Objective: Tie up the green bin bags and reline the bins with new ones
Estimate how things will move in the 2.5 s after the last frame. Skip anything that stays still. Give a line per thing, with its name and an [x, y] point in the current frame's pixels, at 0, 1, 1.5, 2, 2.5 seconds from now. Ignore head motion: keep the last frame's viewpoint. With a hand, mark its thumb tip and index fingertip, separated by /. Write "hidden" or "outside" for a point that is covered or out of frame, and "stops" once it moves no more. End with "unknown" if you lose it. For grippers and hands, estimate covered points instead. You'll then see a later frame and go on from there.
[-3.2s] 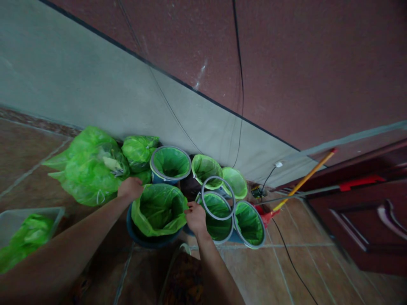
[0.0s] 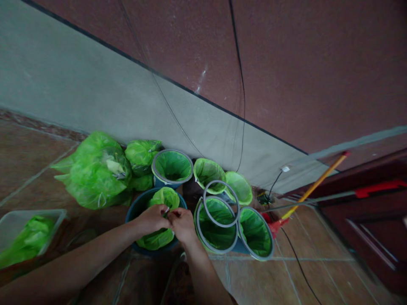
green drawstring bin bag: [160, 220] [164, 216] [169, 221] stops
left hand: [167, 225]/[169, 221] [173, 224]/[174, 229] [154, 233]/[154, 214] [148, 209]/[147, 214] [145, 185]/[148, 188]
right hand: [170, 214]/[165, 217] [190, 198]/[185, 196] [200, 199]/[196, 198] [204, 200]/[200, 199] [196, 202]/[193, 201]

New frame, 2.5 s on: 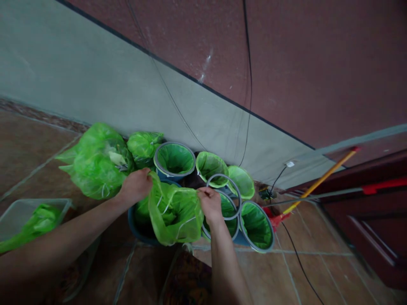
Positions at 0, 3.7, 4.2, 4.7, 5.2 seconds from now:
green drawstring bin bag: [173, 212] [162, 212] [161, 209] [160, 212] [159, 220]
left hand: [147, 176]/[150, 179] [136, 204]/[141, 203] [157, 217]/[167, 208] unknown
right hand: [199, 194]/[195, 193] [193, 211]/[191, 206] [188, 214]/[185, 210] [193, 199]/[191, 196] [186, 208]/[182, 204]

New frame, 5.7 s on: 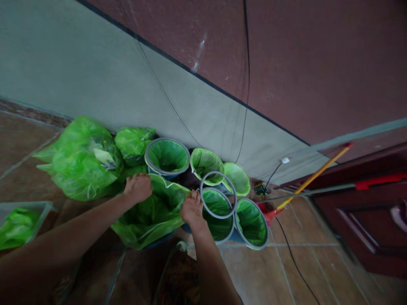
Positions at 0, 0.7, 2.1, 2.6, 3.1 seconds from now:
green drawstring bin bag: [153, 213] [158, 203] [154, 214] [150, 215] [151, 211]
left hand: [149, 186]/[147, 185] [145, 205]/[147, 196] [144, 219]/[142, 220] unknown
right hand: [186, 206]/[187, 195] [159, 238]/[154, 229] [161, 243]/[162, 244] [161, 236]/[162, 232] [162, 238]/[162, 233]

